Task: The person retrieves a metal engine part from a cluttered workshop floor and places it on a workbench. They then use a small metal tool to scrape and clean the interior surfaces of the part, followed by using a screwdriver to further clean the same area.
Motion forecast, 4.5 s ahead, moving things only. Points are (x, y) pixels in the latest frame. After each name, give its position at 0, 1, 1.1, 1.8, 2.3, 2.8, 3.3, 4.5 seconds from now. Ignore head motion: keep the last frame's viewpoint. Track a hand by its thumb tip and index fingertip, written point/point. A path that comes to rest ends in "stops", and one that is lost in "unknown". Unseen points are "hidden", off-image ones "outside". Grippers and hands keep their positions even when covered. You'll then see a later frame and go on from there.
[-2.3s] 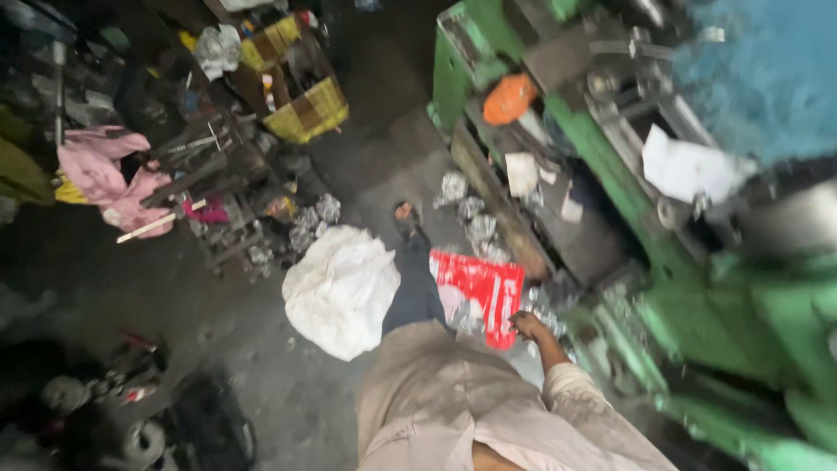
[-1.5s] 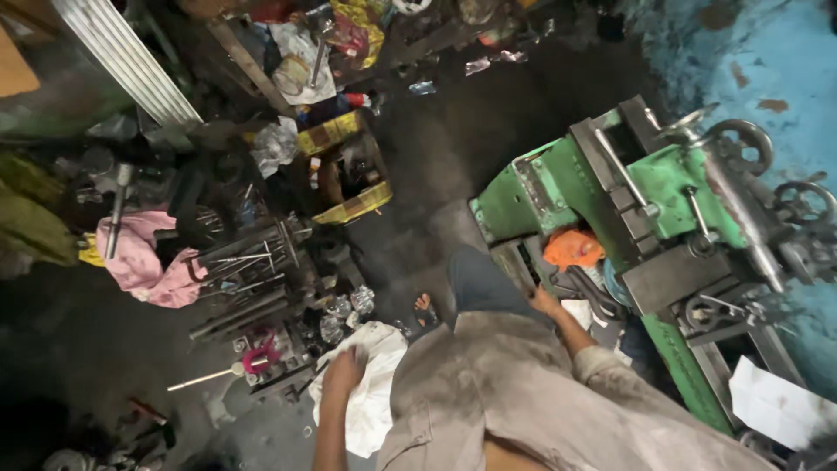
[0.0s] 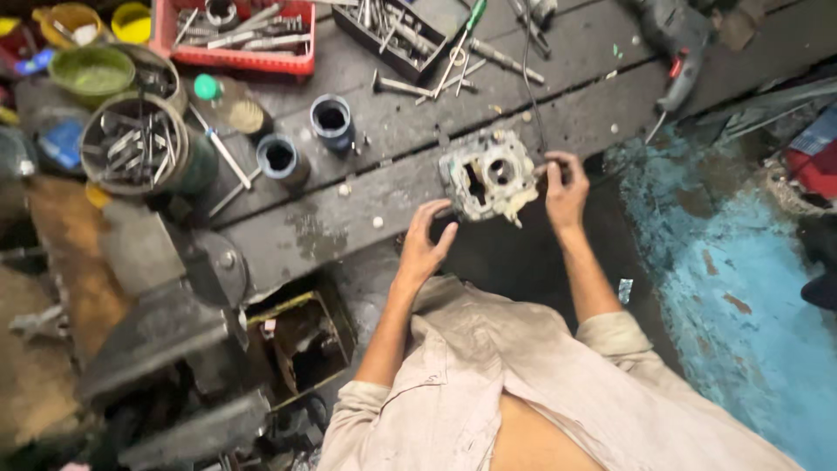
metal engine cylinder head: (489, 177) (498, 169) (503, 170) (496, 159) (497, 156) (498, 156) (490, 161) (498, 159)
long metal scraper with dark handle: (549, 170) (651, 49) (631, 65) (571, 138) (575, 114) (573, 127) (578, 138) (552, 103)
left hand: (454, 226)/(446, 205) (449, 153)/(435, 140) (464, 151)/(447, 136) (468, 172)/(455, 160) (468, 171)/(457, 153) (470, 171)/(460, 152) (467, 171)/(456, 155) (475, 198)/(471, 136)
right hand: (550, 164)/(547, 158) (683, 68)/(638, 63) (655, 66)/(613, 57) (550, 158)/(541, 149) (542, 128)/(533, 120) (545, 146)/(540, 136) (547, 155)/(542, 146) (538, 95)/(528, 96)

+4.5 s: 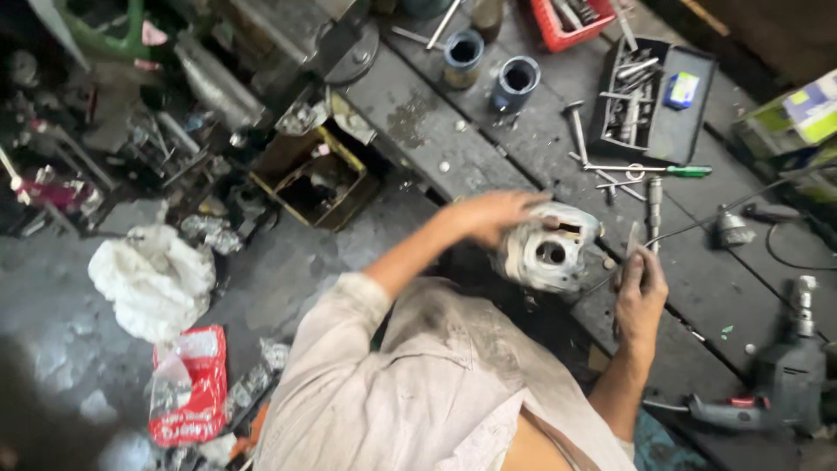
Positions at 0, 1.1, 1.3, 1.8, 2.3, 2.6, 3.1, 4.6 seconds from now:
metal engine cylinder head: (549, 249) (536, 225) (536, 223) (535, 222) (561, 194) (562, 189) (582, 187) (590, 189)
long metal scraper with dark handle: (629, 275) (610, 230) (615, 235) (648, 196) (598, 250) (592, 253) (617, 257) (623, 260)
left hand: (503, 247)/(558, 211) (523, 270)/(507, 198) (524, 270)/(504, 198) (523, 260)/(496, 221) (562, 180)/(549, 176) (579, 156)/(567, 139) (608, 168)/(598, 158) (616, 168)/(607, 160)
right hand: (630, 256)/(625, 249) (572, 239)/(570, 229) (570, 239)/(569, 229) (602, 204)/(608, 192) (585, 228)/(591, 223) (576, 227)/(579, 217) (580, 218)/(582, 218) (581, 219)/(586, 223)

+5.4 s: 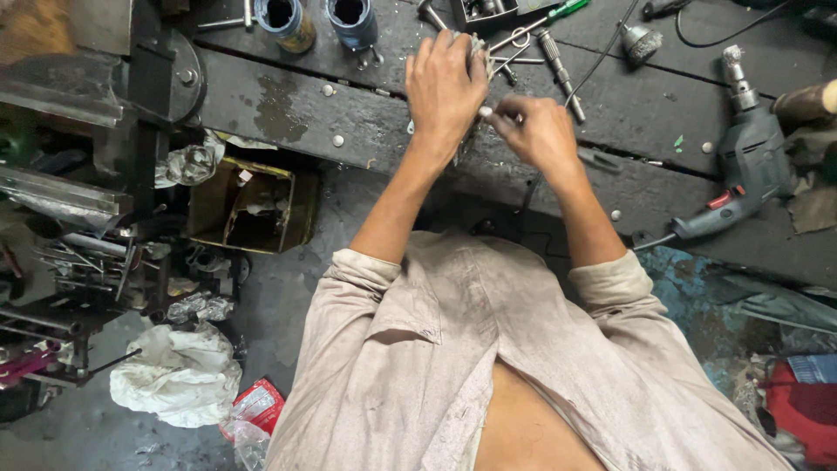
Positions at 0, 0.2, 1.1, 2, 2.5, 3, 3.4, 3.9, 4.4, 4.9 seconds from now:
long metal scraper with dark handle: (549, 139) (558, 142) (530, 143) (548, 151) (549, 171) (551, 155) (566, 140) (545, 145) (535, 148) (549, 141)
left hand: (478, 56)/(468, 52) (474, 57)/(463, 48) (466, 68)/(453, 70) (483, 67)/(467, 72) (494, 72)/(478, 77) (501, 77)/(489, 78) (501, 72)/(488, 74) (498, 71)/(482, 72) (487, 74)/(468, 78) (490, 75)/(472, 77)
right hand: (484, 121)/(498, 116) (489, 136)/(490, 129) (477, 127)/(482, 121) (482, 125)/(493, 120) (496, 128)/(502, 117) (497, 131)/(502, 118) (502, 126)/(507, 115) (487, 131)/(489, 126) (481, 140)/(485, 131) (483, 137)/(489, 128)

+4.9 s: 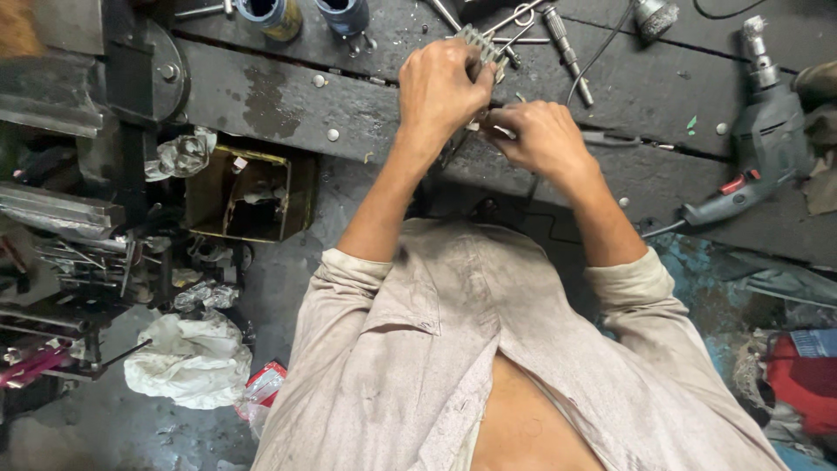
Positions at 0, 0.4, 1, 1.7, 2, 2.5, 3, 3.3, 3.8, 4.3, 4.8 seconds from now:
metal engine cylinder head: (476, 81) (479, 83) (469, 88) (472, 91) (470, 91) (467, 90) (463, 91) (461, 93) (462, 96) (465, 93) (410, 115)
long metal scraper with dark handle: (557, 132) (549, 125) (546, 144) (554, 139) (546, 150) (540, 146) (539, 135) (535, 147) (536, 140) (531, 143) (535, 154)
left hand: (493, 65)/(474, 67) (492, 65)/(473, 64) (477, 52)/(457, 64) (483, 58)/(465, 63) (481, 59)/(461, 68) (477, 61)/(460, 64) (470, 61)/(450, 77) (469, 64)/(448, 83) (467, 63)/(444, 83) (469, 60)/(450, 79) (361, 95)/(354, 125)
right hand: (486, 129)/(492, 119) (487, 129)/(495, 120) (483, 121)/(493, 116) (489, 128)/(496, 120) (489, 126)/(497, 116) (490, 122)/(498, 115) (482, 131)/(485, 120) (484, 126)/(490, 117) (479, 129)/(483, 121) (481, 125)/(486, 119) (497, 150)/(498, 148)

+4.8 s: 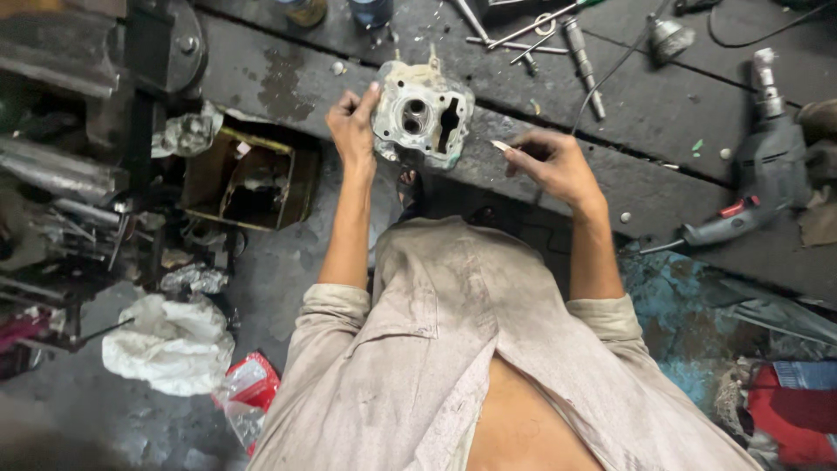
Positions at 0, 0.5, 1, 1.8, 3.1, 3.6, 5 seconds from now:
metal engine cylinder head: (422, 115) (463, 146) (476, 147) (499, 108) stops
long metal scraper with dark handle: (543, 162) (554, 161) (569, 167) (583, 130) (578, 128) (570, 90) (589, 125)
left hand: (376, 90)/(367, 119) (430, 178)/(420, 187) (445, 186)/(465, 111) (486, 159)/(466, 94) (487, 172)/(458, 97) stops
right hand: (507, 155)/(507, 154) (507, 128)/(513, 119) (531, 141)/(532, 135) (513, 128)/(518, 119) (519, 123)/(518, 119) (516, 125)/(513, 122) (515, 125)/(525, 116)

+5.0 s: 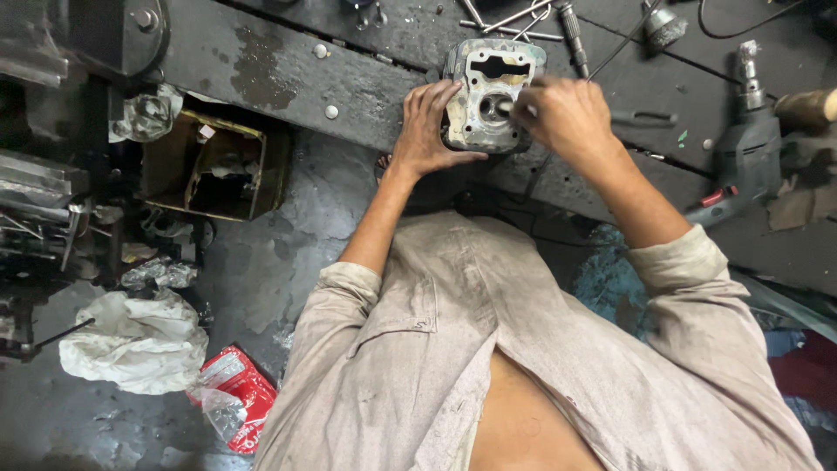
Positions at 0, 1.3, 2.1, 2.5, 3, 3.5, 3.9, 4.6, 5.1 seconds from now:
long metal scraper with dark handle: (591, 114) (595, 97) (586, 110) (578, 106) (589, 100) (591, 101) (583, 96) (583, 82) (583, 87)

